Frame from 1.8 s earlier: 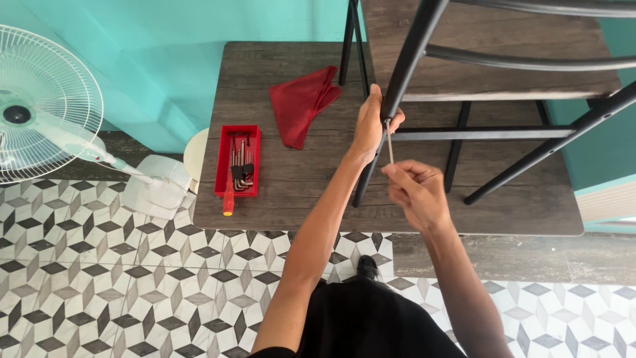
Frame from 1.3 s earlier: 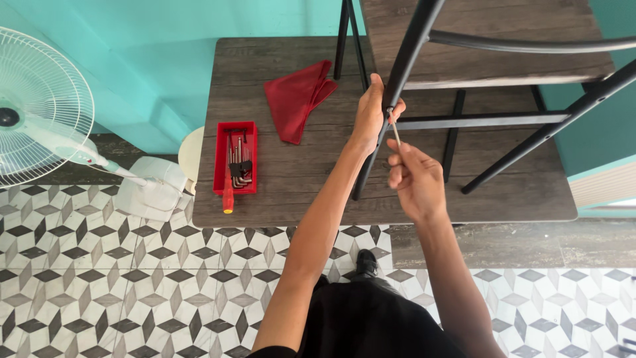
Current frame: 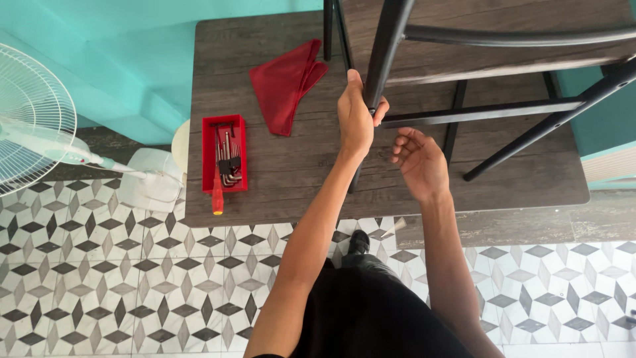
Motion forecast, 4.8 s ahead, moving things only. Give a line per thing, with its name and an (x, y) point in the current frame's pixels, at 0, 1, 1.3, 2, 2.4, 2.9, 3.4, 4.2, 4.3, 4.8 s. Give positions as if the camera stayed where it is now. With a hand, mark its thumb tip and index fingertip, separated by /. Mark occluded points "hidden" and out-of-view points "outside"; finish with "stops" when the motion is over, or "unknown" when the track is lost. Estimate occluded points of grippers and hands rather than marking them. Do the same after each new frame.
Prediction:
left hand: (349, 72)/(374, 102) (342, 117)/(334, 97) (360, 179)/(347, 165) (394, 312)/(398, 313) (408, 331)/(410, 331) (405, 325)/(406, 323) (393, 303)/(398, 299) (404, 318)/(407, 312) (407, 317)/(410, 310) (397, 299)/(397, 293)
right hand: (418, 131)/(401, 132) (447, 188)/(438, 182) (420, 221)/(412, 214) (396, 339)/(395, 324) outside/(395, 354) outside outside (405, 313)/(404, 313) (404, 311)/(400, 311) (377, 324)/(376, 319)

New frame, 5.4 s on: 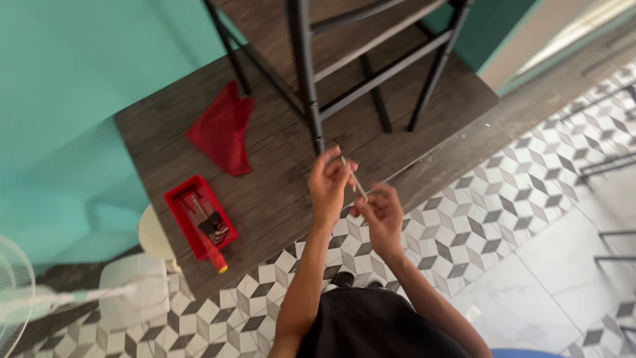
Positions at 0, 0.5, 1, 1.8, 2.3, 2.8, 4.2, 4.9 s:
silver hex key: (355, 180) (323, 125) (321, 114) (324, 105) (319, 101) (323, 103) (322, 108) (337, 102)
left hand: (347, 167)/(342, 154) (311, 112)/(317, 108) (301, 108)/(311, 106) (281, 73)/(317, 86) (278, 74)/(317, 85) (289, 75)/(310, 88) stops
right hand: (363, 202)/(368, 191) (339, 147)/(326, 155) (334, 132)/(331, 149) (337, 121)/(338, 121) (339, 118)/(328, 118) (338, 118)/(339, 116) (334, 118)/(336, 114) (366, 96)/(339, 111)

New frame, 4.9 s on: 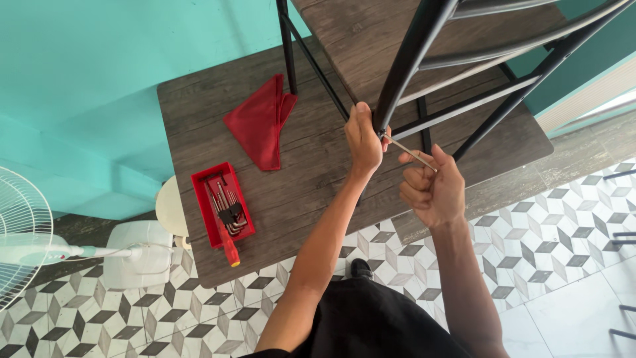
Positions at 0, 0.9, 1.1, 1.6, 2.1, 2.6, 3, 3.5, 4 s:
silver hex key: (410, 152) (400, 152) (400, 149) (405, 151) (399, 155) (398, 161) (399, 157) (401, 154) (393, 164)
right hand: (437, 148)/(405, 157) (406, 168)/(411, 164) (416, 160)/(416, 158) (424, 163)/(425, 165) (408, 175)/(402, 172) (406, 182)/(407, 168) (418, 175)/(416, 165) (429, 162)/(426, 183) (399, 182)/(409, 188)

